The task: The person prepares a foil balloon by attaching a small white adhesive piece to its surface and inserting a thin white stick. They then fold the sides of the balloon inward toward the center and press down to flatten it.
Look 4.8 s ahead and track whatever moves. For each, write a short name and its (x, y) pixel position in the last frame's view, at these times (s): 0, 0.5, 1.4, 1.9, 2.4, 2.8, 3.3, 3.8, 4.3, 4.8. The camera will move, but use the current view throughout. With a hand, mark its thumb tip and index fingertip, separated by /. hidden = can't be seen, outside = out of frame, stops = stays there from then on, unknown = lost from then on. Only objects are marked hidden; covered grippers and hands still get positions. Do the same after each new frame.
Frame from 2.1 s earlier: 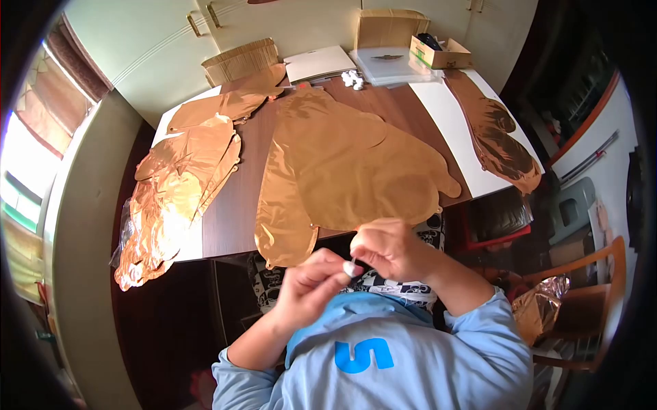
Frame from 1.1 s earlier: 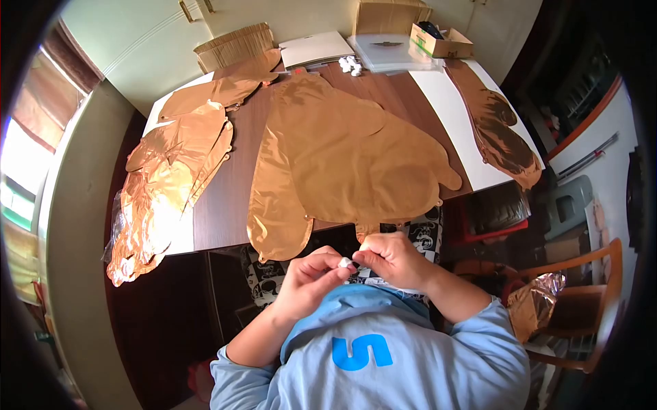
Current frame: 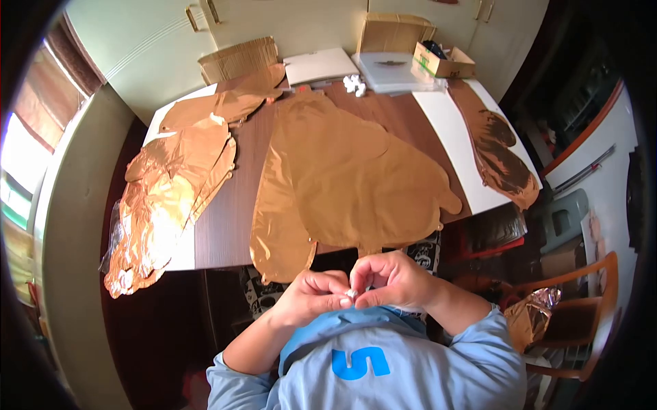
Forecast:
white ribbon coil: (351, 295) (368, 165) hidden hidden hidden hidden hidden hidden hidden hidden
white ribbon coil: hidden hidden hidden (316, 312) (305, 311) (310, 318) (306, 301) (345, 287) (338, 289) (328, 309)
left hand: (347, 301)/(352, 300) (312, 231)/(323, 212) (298, 311)/(307, 307) (305, 315)/(306, 307) (288, 317)/(289, 314) (299, 315)/(305, 311) (278, 271)/(286, 268) (325, 269)/(330, 266) (319, 299)/(319, 297) (324, 325)/(331, 322)
right hand: (358, 309)/(355, 292) (369, 163)/(371, 166) (389, 152)/(391, 147) (329, 313)/(330, 309) (326, 309)/(328, 305) (300, 327)/(284, 322) (336, 351)/(340, 345) (353, 323)/(364, 315) (366, 287)/(367, 286) (334, 332)/(338, 328)

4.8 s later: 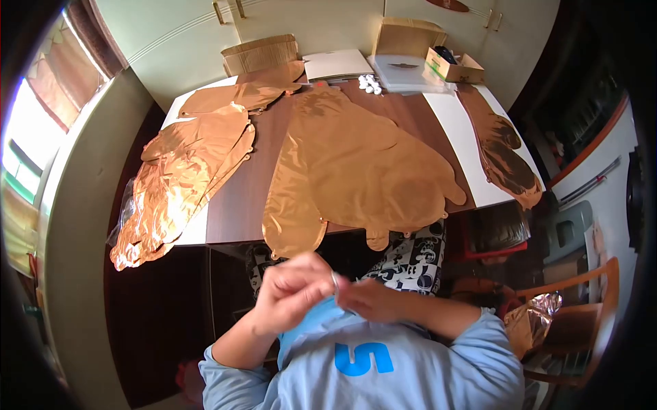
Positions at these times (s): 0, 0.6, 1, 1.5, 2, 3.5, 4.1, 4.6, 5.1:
white ribbon coil: (336, 280) (334, 286) (355, 280) (357, 272) (350, 261) (375, 287) (364, 279) (369, 281) (357, 260)
left hand: (332, 288)/(340, 286) (332, 299)/(338, 294) (347, 290)/(357, 286) (342, 276)/(353, 271) (342, 275)/(350, 270) (364, 295)/(377, 291) (359, 286)/(366, 281) (363, 285)/(372, 282) (355, 267)/(364, 258)
right hand: (339, 309)/(343, 305) (354, 288)/(358, 287) (363, 288)/(367, 285) (365, 289)/(370, 288) (359, 308)/(364, 304) (374, 258)/(378, 258) (362, 277)/(368, 276) (370, 260)/(377, 260) (361, 273)/(370, 275)

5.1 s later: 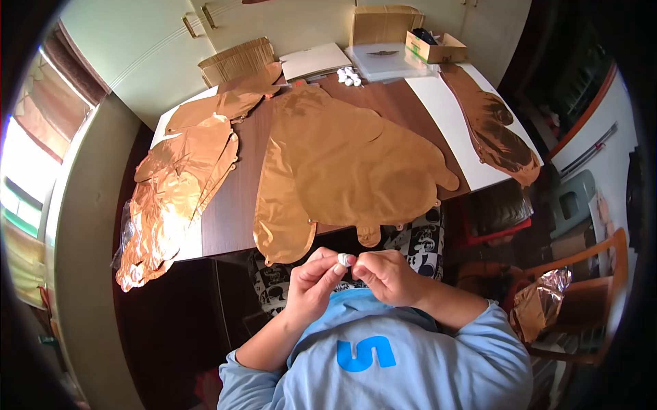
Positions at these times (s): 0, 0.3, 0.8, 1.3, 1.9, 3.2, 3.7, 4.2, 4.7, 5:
white ribbon coil: (345, 260) (345, 260) (354, 267) (355, 280) (360, 235) (374, 95) (362, 86) stops
left hand: (344, 268)/(352, 258) (342, 272)/(351, 257) (355, 279)/(353, 270) (358, 286)/(358, 287) (353, 235)/(362, 244) (315, 211)/(321, 203) (295, 231)/(305, 222) (304, 299)/(308, 295) (329, 297)/(329, 293) (327, 287)/(328, 282)
right hand: (350, 273)/(361, 274) (344, 274)/(353, 270) (355, 266)/(376, 265) (367, 290)/(361, 279) (378, 238)/(378, 219) (372, 95)/(377, 95) (367, 81)/(369, 83) (381, 278)/(382, 275) (344, 296)/(346, 291) (341, 280)/(343, 279)

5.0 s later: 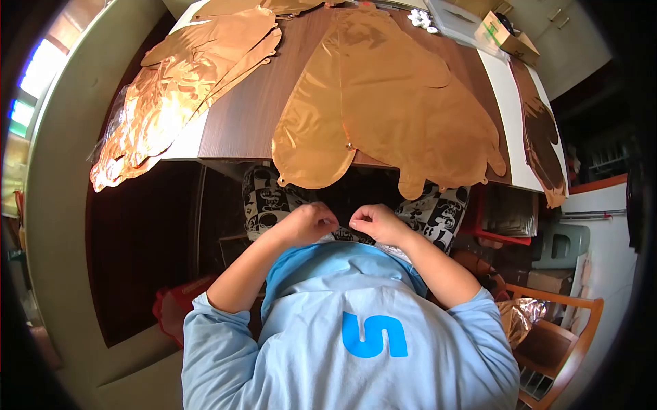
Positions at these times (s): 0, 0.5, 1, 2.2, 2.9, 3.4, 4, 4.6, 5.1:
white ribbon coil: hidden (341, 218) (328, 246) (371, 234) (384, 218) (408, 235) (391, 204) (408, 218) (388, 221)
left hand: (334, 230)/(336, 224) (330, 220)/(333, 215) (321, 257)/(322, 263) (354, 209)/(381, 202) (373, 230)/(400, 223) (394, 242)/(417, 242) (377, 218)/(398, 211) (383, 228)/(402, 224) (378, 237)/(392, 227)
right hand: (351, 226)/(352, 226) (346, 228)/(344, 212) (338, 233)/(336, 237) (375, 295)/(378, 288) (387, 244)/(389, 241) (406, 217)/(406, 218) (396, 244)/(398, 245) (411, 272)/(409, 271) (382, 257)/(387, 253)

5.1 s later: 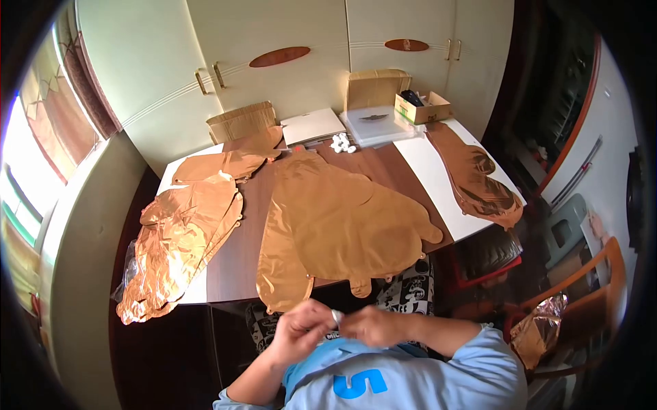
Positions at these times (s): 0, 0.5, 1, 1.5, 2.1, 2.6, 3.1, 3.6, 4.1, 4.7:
white ribbon coil: (337, 317) (354, 329) (354, 325) (335, 303) (344, 302) (340, 301) (330, 289) (333, 289) (341, 303) (352, 296)
left hand: (333, 328)/(338, 319) (340, 333)/(350, 330) (346, 334)/(351, 330) (331, 313)/(336, 307) (341, 313)/(343, 306) (339, 307)/(345, 302) (329, 295)/(334, 288) (329, 298)/(332, 291) (340, 307)/(340, 308) (345, 300)/(352, 303)
right hand: (340, 339)/(346, 336) (344, 306)/(350, 309) (346, 304)/(352, 304) (340, 324)/(348, 320) (343, 307)/(360, 307) (352, 311)/(346, 291) (346, 297)/(349, 288) (336, 303)/(336, 295) (356, 290)/(361, 283) (358, 300)/(353, 289)

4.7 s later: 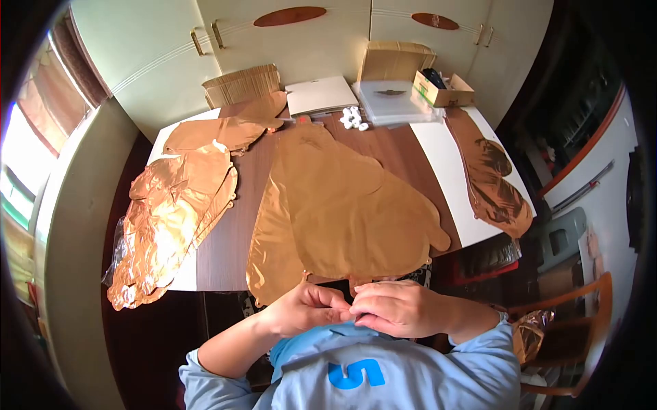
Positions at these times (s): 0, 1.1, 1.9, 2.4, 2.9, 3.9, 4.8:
white ribbon coil: (352, 313) (368, 129) stops
left hand: (344, 315)/(351, 319) (313, 228)/(306, 194) (312, 233)/(301, 197) (324, 227)/(313, 188) (328, 223)/(315, 184) (328, 221)/(316, 184) (326, 218)/(312, 181)
right hand: (358, 320)/(356, 311) (374, 132)/(377, 127) (363, 201)/(358, 180) (360, 179)/(371, 163) (358, 181)/(368, 163) (353, 169)/(366, 174) (342, 196)/(336, 170)

